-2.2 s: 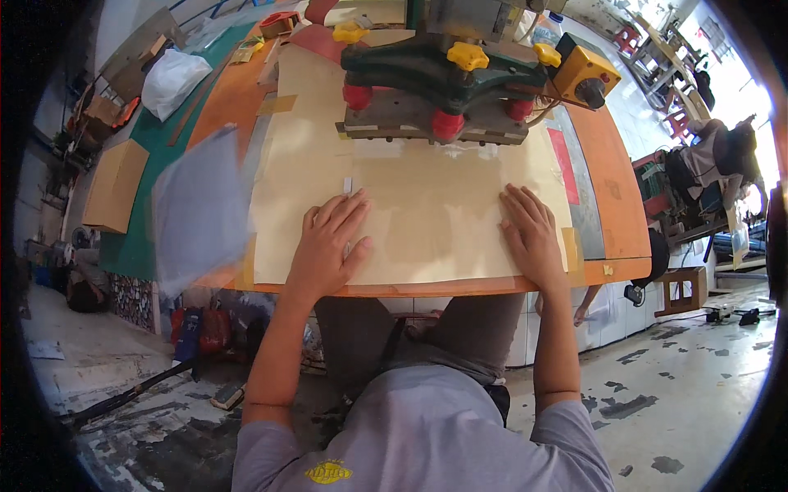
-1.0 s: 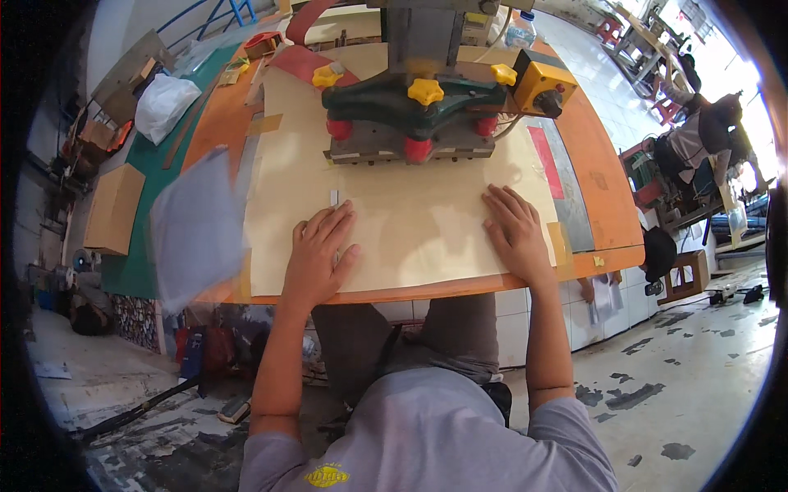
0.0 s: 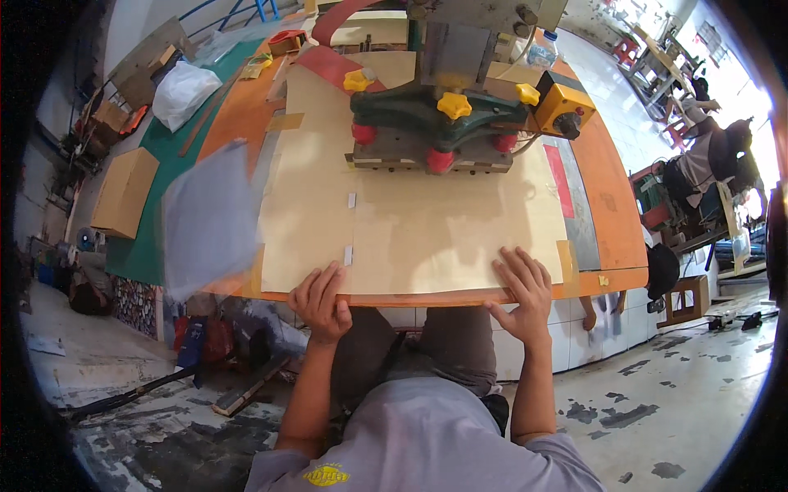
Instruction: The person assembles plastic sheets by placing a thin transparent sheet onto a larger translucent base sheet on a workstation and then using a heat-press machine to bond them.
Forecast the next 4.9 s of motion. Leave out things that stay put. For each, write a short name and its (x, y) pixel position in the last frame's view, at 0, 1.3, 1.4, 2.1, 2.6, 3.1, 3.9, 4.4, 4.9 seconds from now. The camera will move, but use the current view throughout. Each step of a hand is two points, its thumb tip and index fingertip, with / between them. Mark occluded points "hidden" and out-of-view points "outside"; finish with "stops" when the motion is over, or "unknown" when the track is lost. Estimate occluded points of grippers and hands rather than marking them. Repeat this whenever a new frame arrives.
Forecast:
clear plastic sheet: (435, 229) (439, 231) (441, 230) (584, 338) (516, 349) hidden hidden hidden hidden
clear plastic sheet: hidden hidden hidden hidden (212, 211) (207, 215) (452, 303) (443, 246) (441, 239)
left hand: (342, 294)/(339, 268) (340, 296)/(338, 268) (340, 295)/(338, 267) (251, 275)/(238, 251) (233, 264)/(232, 253) (230, 268)/(231, 253) (427, 354)/(421, 310) (423, 287)/(420, 244) unknown
right hand: (482, 298)/(498, 258) (473, 288)/(464, 265) (479, 290)/(469, 268) (590, 354)/(587, 347) (511, 373)/(511, 365) (502, 346)/(501, 349) (492, 322)/(476, 318) (507, 314)/(497, 316) (533, 304)/(526, 308)

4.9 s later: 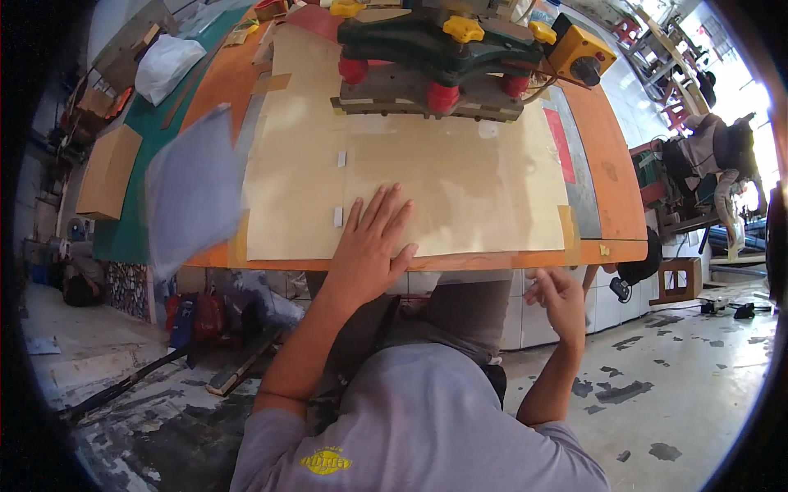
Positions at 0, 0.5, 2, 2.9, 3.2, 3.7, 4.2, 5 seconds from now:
right hand: (534, 270)/(525, 275) (511, 229)/(516, 198) unknown

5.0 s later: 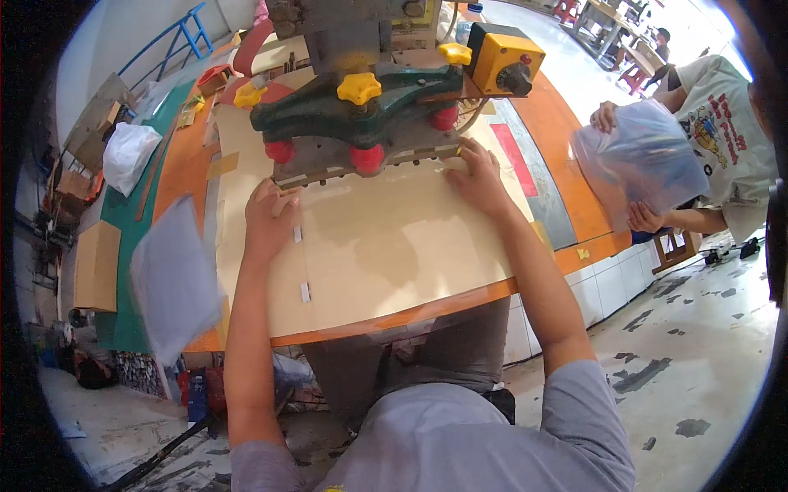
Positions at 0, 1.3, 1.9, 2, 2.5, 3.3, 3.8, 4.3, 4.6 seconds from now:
left hand: (294, 202)/(286, 186) (298, 200)/(294, 195) (292, 208)/(293, 197) (291, 212)/(293, 196) (346, 314)/(333, 282) (351, 300)/(329, 259) (325, 302)/(311, 266) unknown
right hand: (444, 172)/(446, 150) (444, 174)/(440, 159) (450, 173)/(443, 159) (453, 172)/(446, 163) (460, 255)/(453, 227) (456, 242)/(448, 210) (461, 239)/(459, 214) stops

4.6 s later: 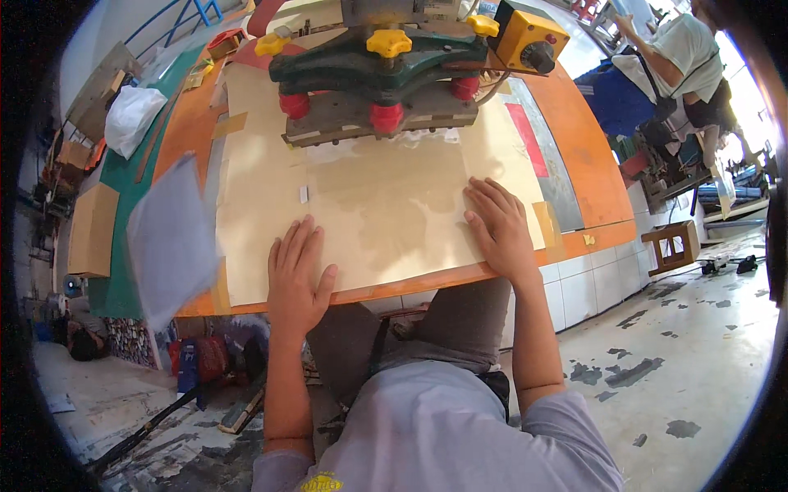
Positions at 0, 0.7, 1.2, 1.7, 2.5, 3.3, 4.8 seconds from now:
right hand: (469, 212)/(471, 186) (468, 212)/(471, 186) (466, 212)/(470, 186) (466, 213)/(469, 185) (464, 252)/(473, 218) (461, 263)/(472, 235) (473, 268)/(455, 256)

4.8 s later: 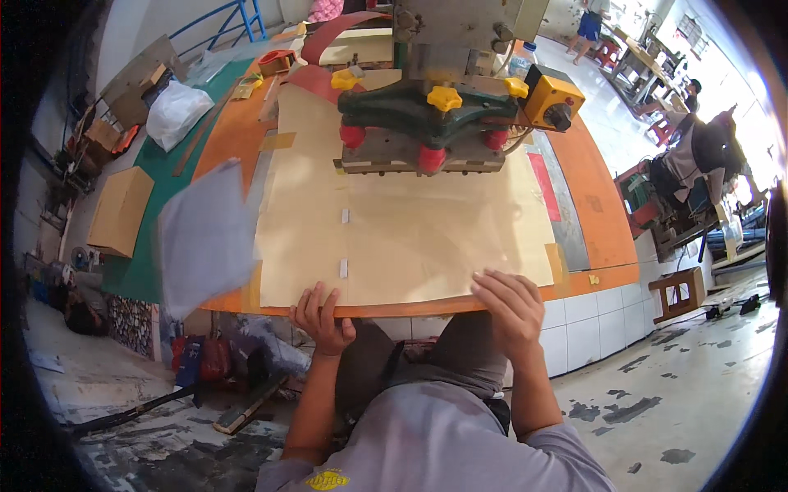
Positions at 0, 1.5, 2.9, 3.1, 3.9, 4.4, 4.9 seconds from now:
clear plastic sheet: (431, 237) (602, 219) (599, 210) stops
clear plastic sheet: hidden hidden (207, 226) (201, 234) (199, 237) (371, 367) (439, 290)
left hand: (346, 315)/(332, 288) (332, 315)/(318, 287) (219, 268)/(213, 262) (201, 254)/(201, 263) (193, 279)/(195, 270) (392, 441)/(440, 437) (452, 381)/(459, 341)
right hand: (489, 294)/(474, 282) (596, 269)/(600, 251) (513, 302)/(521, 274) (514, 302)/(523, 274) (497, 322)/(512, 283) (438, 332)/(447, 322) (495, 288)/(499, 281)

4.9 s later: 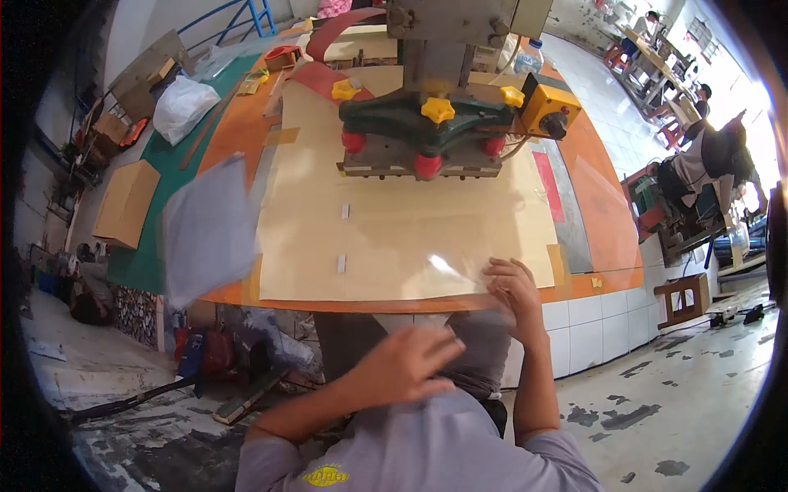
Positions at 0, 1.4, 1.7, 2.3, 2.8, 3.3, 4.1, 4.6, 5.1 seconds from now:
clear plastic sheet: (437, 289) (430, 247) (424, 248) stops
left hand: (446, 381)/(455, 341) (373, 270)/(366, 231) (350, 276)/(353, 241) (353, 275)/(353, 239) (352, 274)/(353, 238) (335, 289)/(333, 263) (330, 289)/(332, 269) stops
right hand: (494, 289)/(498, 282) (507, 270)/(507, 247) (492, 265)/(496, 237) (490, 265)/(494, 237) (492, 265)/(496, 237) (500, 279)/(500, 266) (510, 282)/(504, 269) stops

